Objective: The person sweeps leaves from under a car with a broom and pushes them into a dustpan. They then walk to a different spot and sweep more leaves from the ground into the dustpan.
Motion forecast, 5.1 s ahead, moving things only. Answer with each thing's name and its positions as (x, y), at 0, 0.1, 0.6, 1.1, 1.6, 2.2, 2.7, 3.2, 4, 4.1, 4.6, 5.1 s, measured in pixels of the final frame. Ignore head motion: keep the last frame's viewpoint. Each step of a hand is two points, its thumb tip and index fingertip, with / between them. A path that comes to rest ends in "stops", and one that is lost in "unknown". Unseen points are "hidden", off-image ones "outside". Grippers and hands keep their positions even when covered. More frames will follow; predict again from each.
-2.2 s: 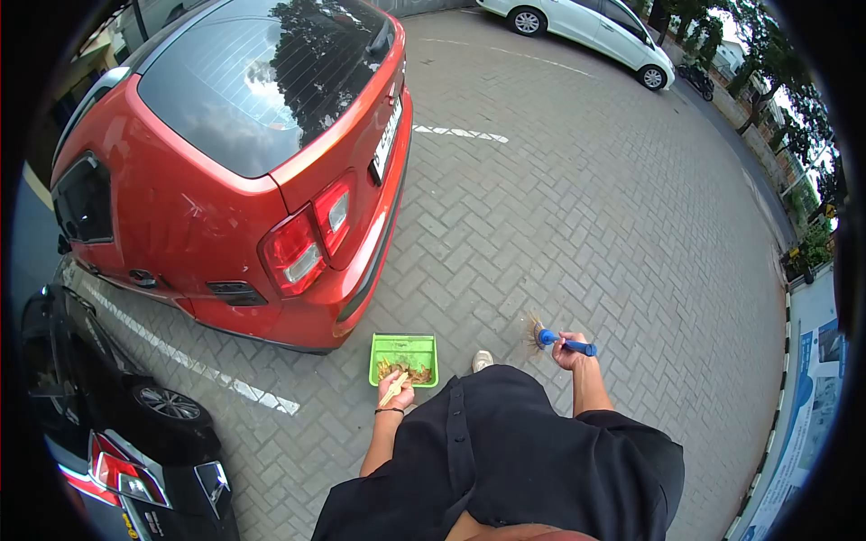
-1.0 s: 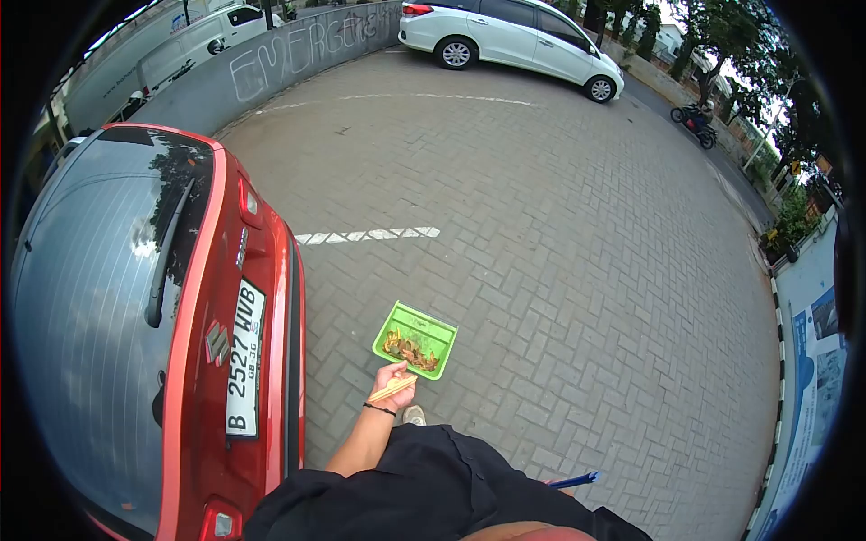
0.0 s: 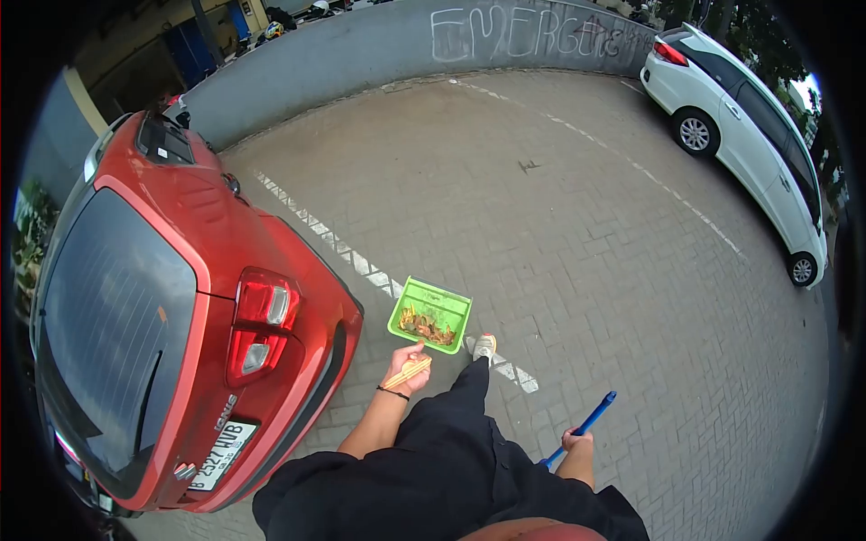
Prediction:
green dustpan with long orange handle: (429, 319) (432, 306) (488, 211) (530, 143) (551, 122) (578, 93) (596, 88) (601, 80) (598, 82) stops
straw broom with blue handle: (558, 453) (568, 436) (619, 277) (629, 161) (628, 80) (630, 68) (635, 63) (636, 65) (636, 82) (637, 84) (644, 100) (642, 91)
left hand: (419, 342)/(426, 342) (428, 316)/(434, 316) (517, 165)/(518, 165) (566, 94)/(566, 95) (584, 72)/(582, 72) (603, 53)/(603, 53) (612, 51)/(612, 51) (613, 46)/(613, 46) (605, 46)/(607, 48) (604, 47)/(605, 48) (600, 51)/(600, 51) (593, 52)/(595, 54)
right hand: (580, 433)/(574, 431) (587, 417)/(581, 414) (625, 302)/(622, 300) (630, 149)/(630, 148) (639, 88)/(637, 87) (633, 71)/(635, 72) (636, 65)/(638, 67) (638, 65)/(640, 69) (634, 85)/(637, 87) (636, 87)/(638, 90) (640, 104)/(641, 106) (639, 96)/(640, 96)

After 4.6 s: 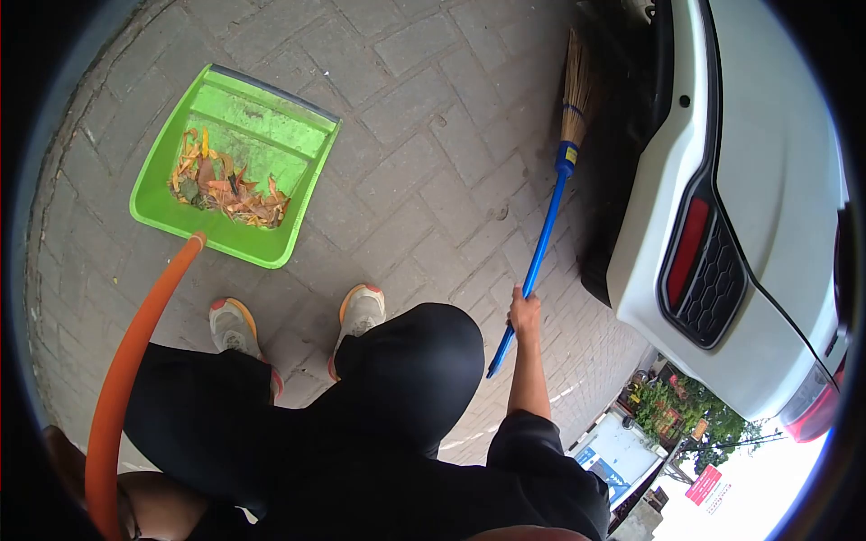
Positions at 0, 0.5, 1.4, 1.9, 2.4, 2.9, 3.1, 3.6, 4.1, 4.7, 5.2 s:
straw broom with blue handle: (555, 206) (581, 181) (494, 295) (594, 199) (547, 275) (592, 253) (590, 234) (526, 297) (581, 259) (532, 310) (595, 244)
right hand: (518, 285)/(516, 300) (541, 248)/(539, 268) (444, 355)/(439, 367) (582, 225)/(569, 232) (506, 338)/(497, 352) (584, 254)/(579, 260) (580, 238)/(574, 243) (476, 361)/(466, 373) (572, 273)/(561, 276) (479, 370)/(467, 387) (592, 240)/(586, 247)

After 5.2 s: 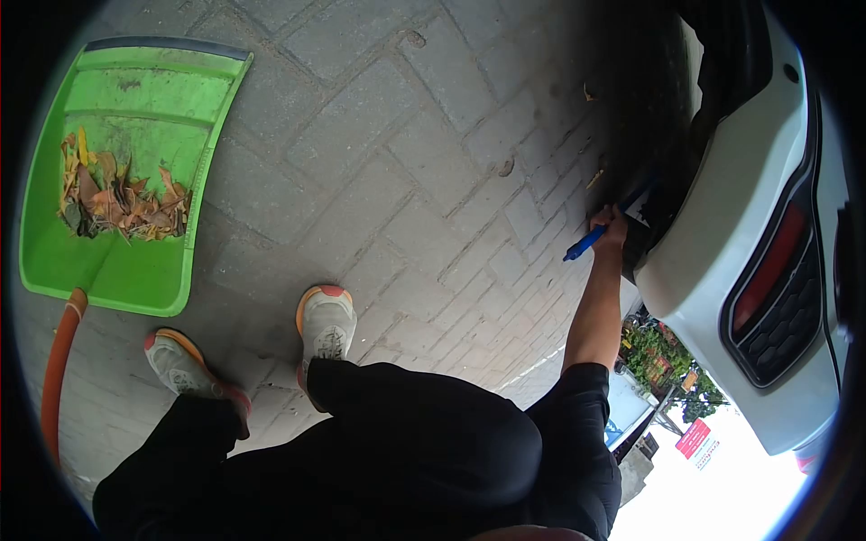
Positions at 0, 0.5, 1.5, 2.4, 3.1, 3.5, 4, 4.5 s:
straw broom with blue handle: (622, 210) (597, 227) (602, 198) (622, 189) (565, 285) (631, 191) (570, 267) (628, 163)
right hand: (618, 203)/(612, 213) (556, 299)/(552, 295) (571, 251)/(551, 259) (601, 210)/(587, 224) (497, 389)/(472, 399) (615, 214)/(597, 225) (525, 381)/(503, 397) (615, 188)/(597, 194)

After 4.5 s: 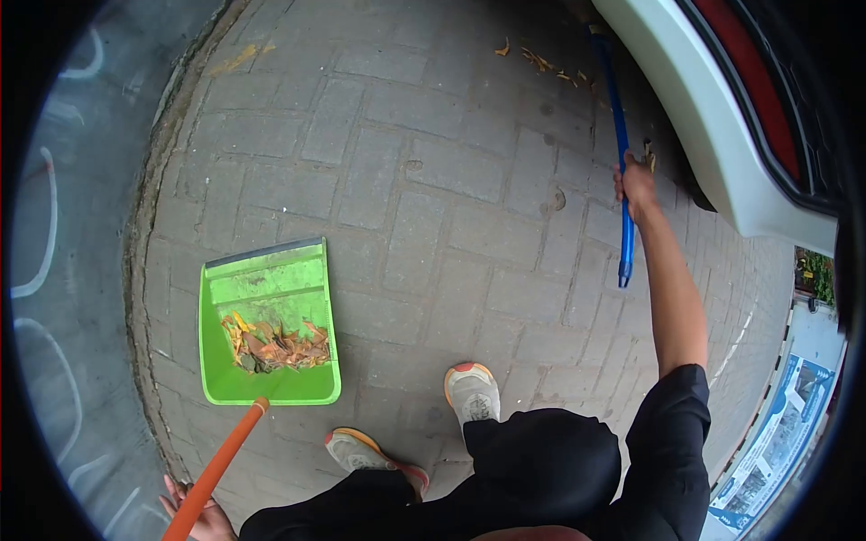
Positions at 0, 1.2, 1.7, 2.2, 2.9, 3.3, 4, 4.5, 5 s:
straw broom with blue handle: (618, 119) (599, 95) (614, 288) (645, 150) (567, 359) (663, 281) (535, 327) (670, 239) (599, 346)
left hand: (161, 498)/(167, 478) (192, 498)/(199, 488) (276, 441)/(274, 439) (331, 497)/(339, 481) (475, 521)/(456, 477) (558, 402)/(552, 379) (382, 536)/(346, 533) (572, 365)/(553, 357) outside
right hand: (628, 149)/(619, 168) (607, 117)/(600, 138) (602, 414)/(592, 431) (647, 166)/(638, 175) (527, 417)/(520, 435) (642, 270)/(628, 290) (527, 391)/(512, 401) (640, 225)/(628, 219) (590, 298)/(580, 309)

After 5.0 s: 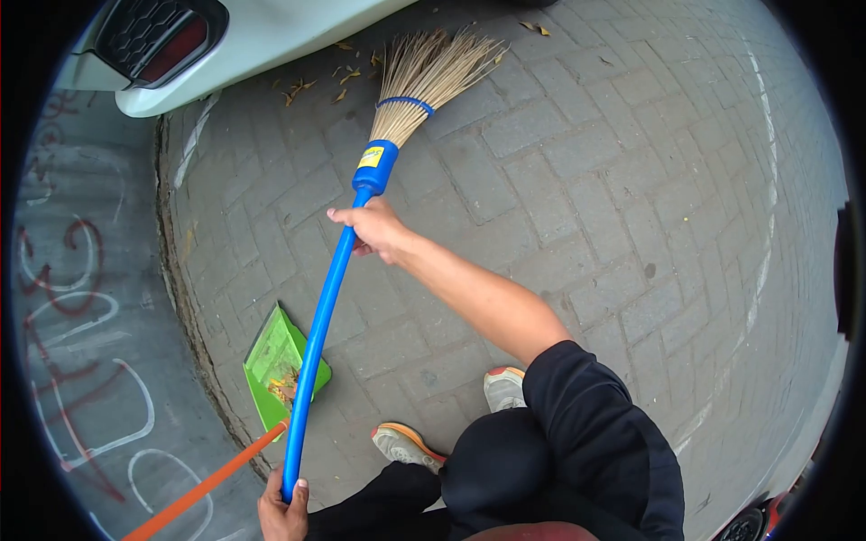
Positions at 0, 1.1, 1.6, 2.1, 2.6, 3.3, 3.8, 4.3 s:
straw broom with blue handle: (346, 241) (333, 268) (326, 166) (333, 221) (288, 261) (205, 259) (330, 173) (378, 152)
left hand: (302, 481)/(297, 482) (242, 506)/(236, 506) (318, 409)/(316, 423) (276, 466)/(271, 471) (250, 513)/(257, 510) (279, 356)/(285, 360) (332, 448)/(341, 442) (374, 434)/(385, 428)
right hand: (332, 212)/(348, 222) (314, 259)/(332, 261) (323, 142)/(332, 140) (307, 234)/(325, 250) (252, 289)/(253, 298) (237, 294)/(250, 298) (414, 219)/(448, 238) (481, 269)/(499, 298)

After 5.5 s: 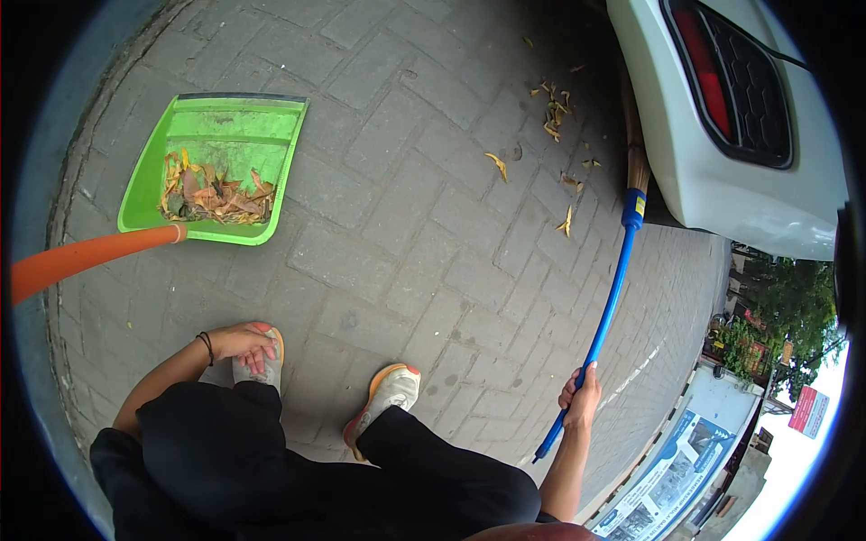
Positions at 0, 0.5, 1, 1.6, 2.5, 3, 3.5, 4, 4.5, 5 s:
straw broom with blue handle: (626, 250) (588, 221) (619, 210) (574, 139) (576, 120) (616, 155) (584, 173) (634, 206) (609, 173) (649, 277)
left hand: (271, 342)/(270, 360) (260, 346)/(266, 363) (269, 334)/(266, 359) (259, 340)/(266, 355) (255, 337)/(261, 355) (262, 329)/(261, 357) (256, 328)/(262, 354) (264, 326)/(260, 357) (255, 329)/(265, 343) (264, 324)/(265, 349)
right hand: (597, 362)/(578, 377) (585, 317)/(575, 340) (609, 280)/(593, 295) (570, 208)/(566, 225) (578, 191)/(575, 207) (621, 237)/(603, 253) (591, 302)/(595, 320) (612, 327)/(604, 349) (622, 262)/(627, 286) (637, 394)/(635, 410)

